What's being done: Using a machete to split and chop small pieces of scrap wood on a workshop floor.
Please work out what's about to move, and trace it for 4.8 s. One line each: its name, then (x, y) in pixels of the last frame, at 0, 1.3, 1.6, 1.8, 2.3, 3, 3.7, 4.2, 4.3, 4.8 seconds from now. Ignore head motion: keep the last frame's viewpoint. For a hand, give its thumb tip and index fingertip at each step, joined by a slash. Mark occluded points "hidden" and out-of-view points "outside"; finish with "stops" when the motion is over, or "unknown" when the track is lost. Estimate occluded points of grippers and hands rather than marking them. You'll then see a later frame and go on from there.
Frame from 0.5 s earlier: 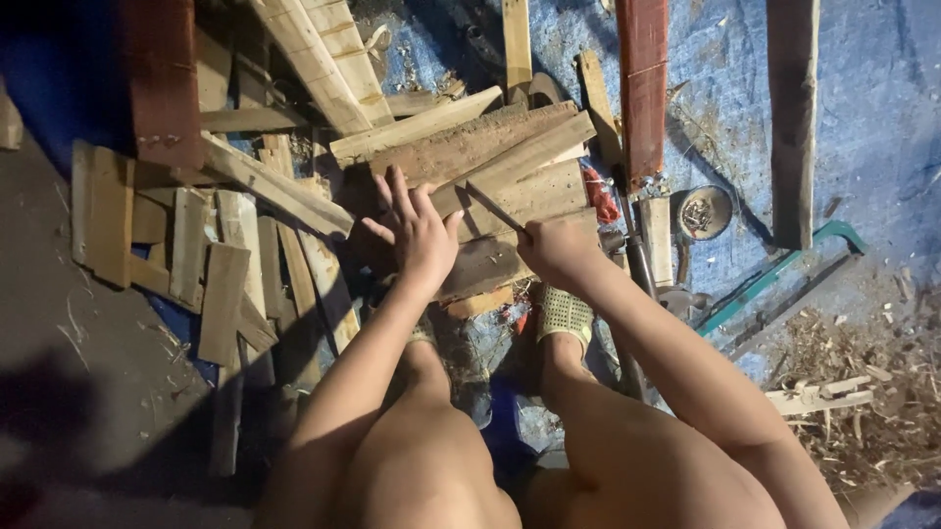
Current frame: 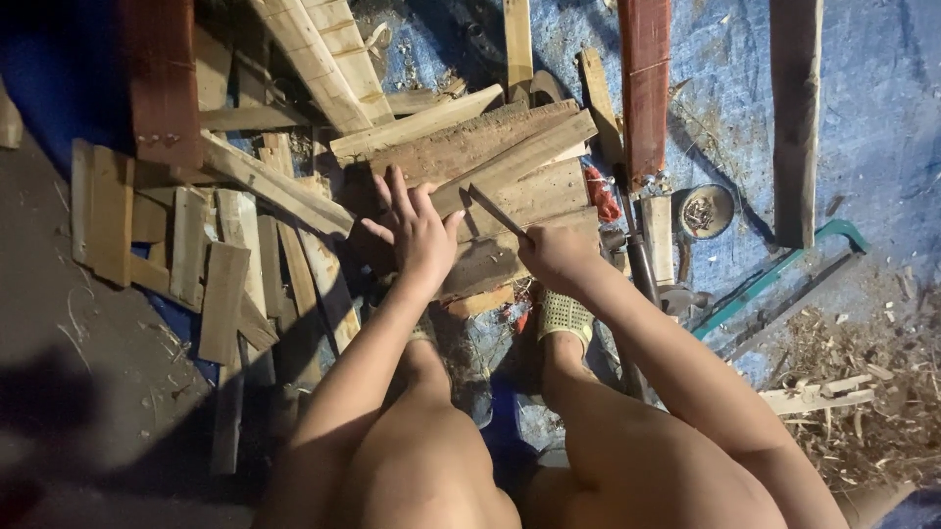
dark-bladed machete: (501, 215) (501, 225) (499, 230) (489, 228) (494, 230) (497, 237) (493, 229) (485, 220) stops
narrow grey-brown wood slat: (509, 166) (510, 161) (504, 160) (460, 150) (446, 153) (442, 154) (423, 148) stops
left hand: (460, 216)/(433, 188) (534, 154)/(508, 139) (502, 162)/(493, 155) (477, 146)/(448, 136) (459, 142)/(427, 133) (453, 141)/(421, 123) (431, 129)/(413, 142) stops
right hand: (518, 242)/(531, 255) (518, 252)/(529, 261) (513, 251)/(525, 262) (509, 252)/(523, 263) (520, 256)/(530, 267) (521, 264)/(533, 274) (520, 257)/(522, 267) (510, 245)/(520, 252) (510, 246)/(519, 251) (512, 242)/(526, 248)

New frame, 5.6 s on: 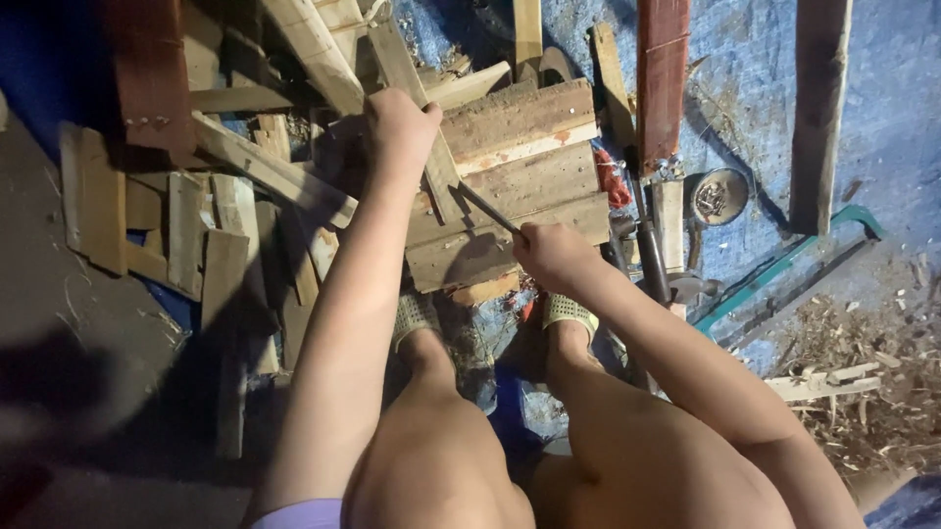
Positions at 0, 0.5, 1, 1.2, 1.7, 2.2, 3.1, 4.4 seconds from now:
narrow grey-brown wood slat: (419, 126) (421, 125) (418, 123) (417, 125) (406, 133) (383, 153) (380, 165) (378, 161)
left hand: (431, 105)/(414, 120) (433, 106)/(418, 120) (433, 103)/(415, 116) (432, 106)/(414, 119) (417, 113)/(388, 118) (415, 173)/(406, 128) (427, 194)/(412, 153) (428, 190)/(407, 148)

